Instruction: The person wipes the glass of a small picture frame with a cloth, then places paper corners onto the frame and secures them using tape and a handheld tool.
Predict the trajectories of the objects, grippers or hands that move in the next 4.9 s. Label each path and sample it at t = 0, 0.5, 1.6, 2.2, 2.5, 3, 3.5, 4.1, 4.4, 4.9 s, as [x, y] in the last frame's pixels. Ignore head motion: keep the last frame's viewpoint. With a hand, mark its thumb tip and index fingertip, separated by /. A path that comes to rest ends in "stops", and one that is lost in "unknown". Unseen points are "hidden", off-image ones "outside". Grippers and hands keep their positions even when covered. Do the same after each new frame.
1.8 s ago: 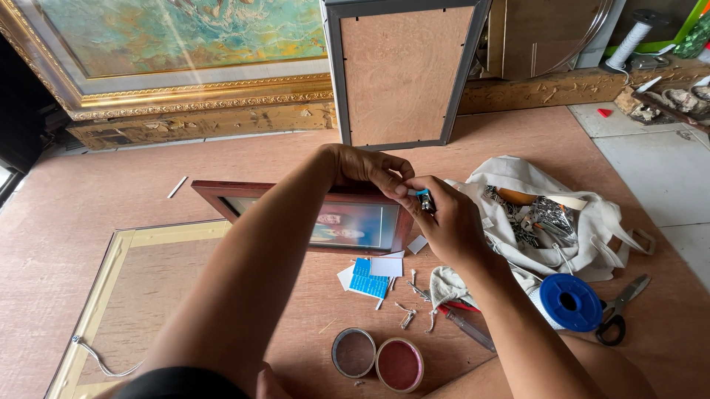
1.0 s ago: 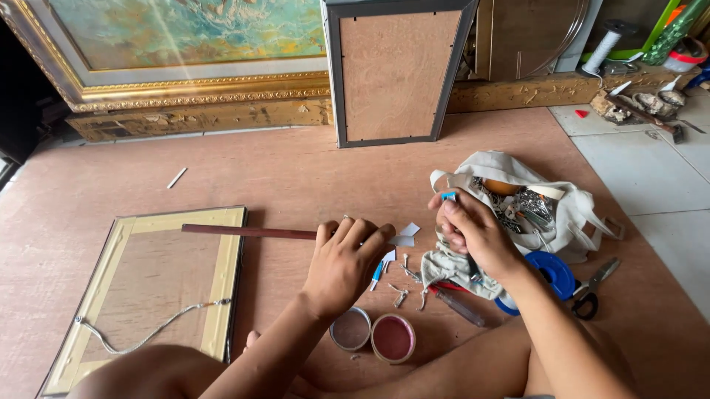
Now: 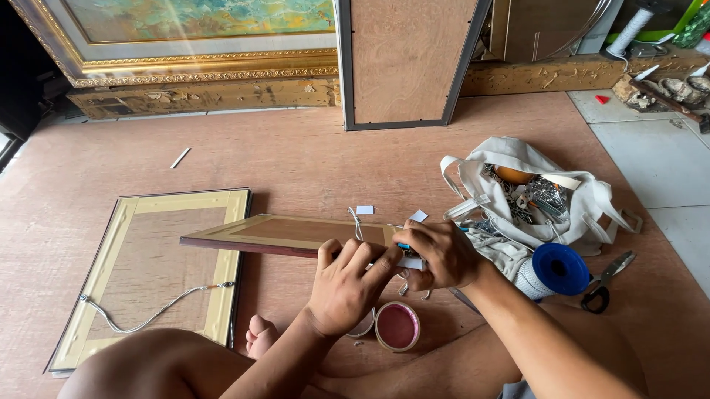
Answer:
small dark red wooden picture frame: [295, 235] [294, 232] [310, 126] [317, 157] [313, 157] [316, 168] [318, 170] [319, 168] [325, 158] [317, 166]
blue and metal stapler: [406, 248] [407, 244] [460, 191] [400, 229] [407, 223] [396, 240] [443, 209] [471, 167] [438, 190] [440, 192]
white paper corner piece: [410, 263] [408, 257] [162, 129] [224, 125] [223, 128] [220, 139] [219, 136] [219, 133] [223, 118] [221, 132]
white paper corner piece: [385, 235] [385, 235] [385, 235] [381, 236] [389, 221] [380, 245] [418, 205] [446, 107] [421, 131] [464, 108]
left hand: [385, 261]/[398, 248] [389, 261]/[393, 246] [340, 93]/[270, 88] [371, 142]/[333, 127] [370, 144]/[334, 126] [369, 151]/[335, 137] [361, 168]/[335, 136] [415, 130]/[386, 138] [414, 56]/[397, 119] [383, 163]/[393, 124]
right hand: [408, 282]/[397, 242] [409, 278]/[396, 240] [443, 184]/[444, 183] [391, 250]/[394, 233] [397, 238]/[406, 238] [392, 250]/[395, 246] [431, 214]/[441, 224] [465, 115]/[466, 110] [436, 144]/[445, 148] [464, 141]/[470, 145]

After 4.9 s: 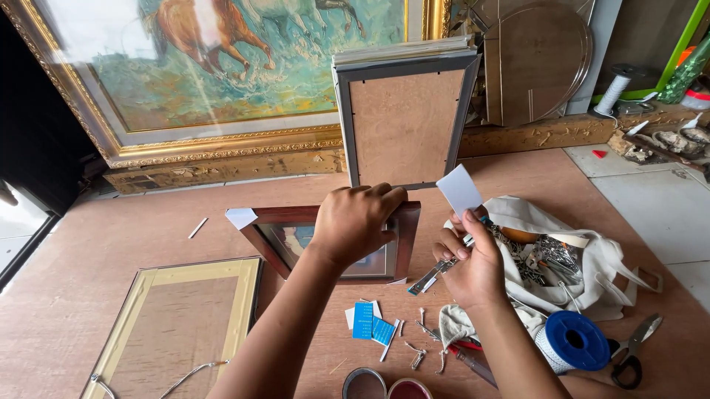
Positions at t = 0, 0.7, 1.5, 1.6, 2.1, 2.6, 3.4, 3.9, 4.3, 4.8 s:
small dark red wooden picture frame: [327, 243] [328, 252] [336, 243] [336, 241] [336, 242] [330, 256] [327, 347] [329, 359] stops
blue and metal stapler: [446, 264] [430, 276] [437, 261] [430, 259] [427, 248] [439, 260] [457, 320] [440, 389] [442, 389] [453, 354]
white paper corner piece: [241, 217] [237, 231] [244, 213] [246, 211] [248, 210] [240, 237] [223, 378] outside stops
white paper corner piece: [459, 191] [409, 227] [411, 205] [413, 204] [410, 201] [411, 226] hidden hidden hidden hidden
left hand: [389, 237]/[397, 201] [407, 244]/[405, 215] [405, 210]/[397, 204] [409, 207]/[397, 203] [415, 205]/[399, 202] [414, 236]/[420, 221] [418, 371]/[418, 360] [418, 398]/[427, 384] outside/[417, 395] outside/[416, 394]
right hand: [464, 216]/[470, 219] [416, 238]/[425, 237] [421, 245]/[427, 223] [416, 247]/[434, 215] [406, 246]/[427, 203] [416, 235]/[420, 228] [448, 332]/[439, 297] outside/[420, 360] outside/[418, 360] outside/[421, 369]

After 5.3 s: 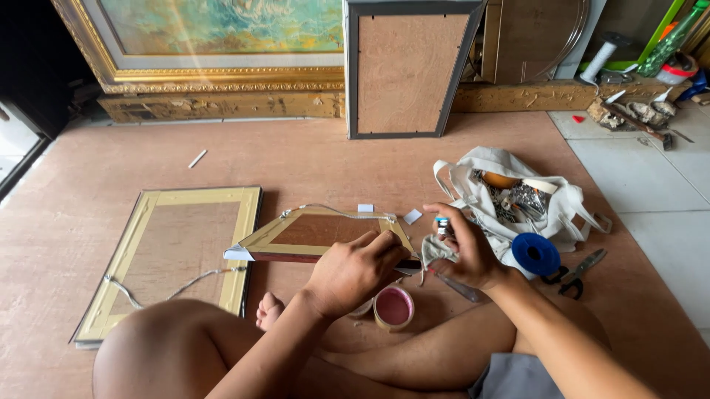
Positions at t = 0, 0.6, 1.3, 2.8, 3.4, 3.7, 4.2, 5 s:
small dark red wooden picture frame: [322, 235] [326, 167] [326, 149] [334, 161] [331, 157] [330, 166] [318, 201] [320, 204]
blue and metal stapler: [442, 227] [447, 128] [429, 119] [426, 117] [419, 120] [427, 136] [420, 178] [396, 206]
white paper corner piece: [237, 254] [247, 141] [252, 123] [252, 126] [252, 122] [251, 138] [235, 198] [237, 207]
white paper corner piece: hidden [408, 158] [404, 153] [404, 138] [403, 137] [405, 152] [401, 220] [401, 231]
left hand: [397, 266]/[396, 258] [399, 160]/[391, 155] [394, 147]/[390, 144] [399, 143]/[391, 137] [404, 145]/[391, 128] [393, 156]/[397, 148] [387, 220]/[389, 210] [377, 235]/[390, 220]
right hand: [428, 269]/[431, 210] [426, 128]/[420, 127] [410, 149]/[407, 147] [414, 129]/[410, 117] [399, 140]/[401, 130] [400, 157]/[399, 147] [419, 217]/[400, 194] [393, 240]/[385, 217]

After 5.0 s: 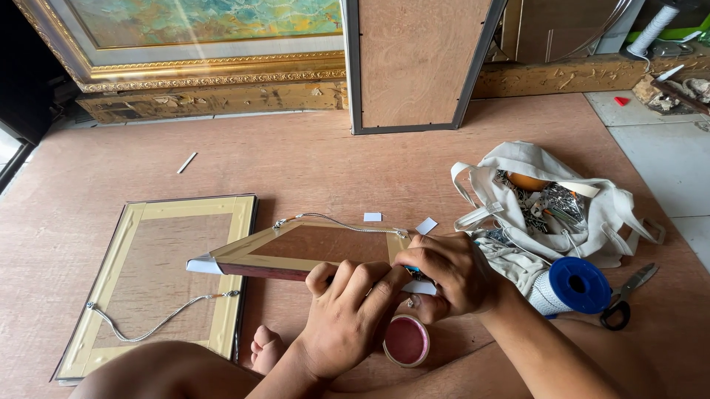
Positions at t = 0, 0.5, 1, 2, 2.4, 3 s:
small dark red wooden picture frame: [314, 250] [313, 251] [307, 236] [336, 219] [341, 241] [341, 229]
blue and metal stapler: [414, 272] [414, 276] [429, 239] [434, 338] stops
white paper corner piece: [203, 265] [202, 265] [203, 237] [231, 190] [255, 185] [256, 168]
white paper corner piece: [419, 287] [419, 288] [421, 249] [316, 301] [316, 307] [312, 293]
off-white wiping cloth: [513, 266] [513, 266] [513, 266] [513, 266] [475, 271] [465, 261]
left hand: [389, 291]/[405, 270] [392, 290]/[407, 269] [395, 265]/[400, 248] [264, 204]/[281, 211] [283, 207]/[292, 223] [278, 198]/[287, 183]
right hand: [410, 305]/[399, 263] [417, 314]/[399, 266] [403, 254]/[408, 239] [438, 266]/[440, 263] [486, 277]/[478, 253] [483, 236]/[498, 235]

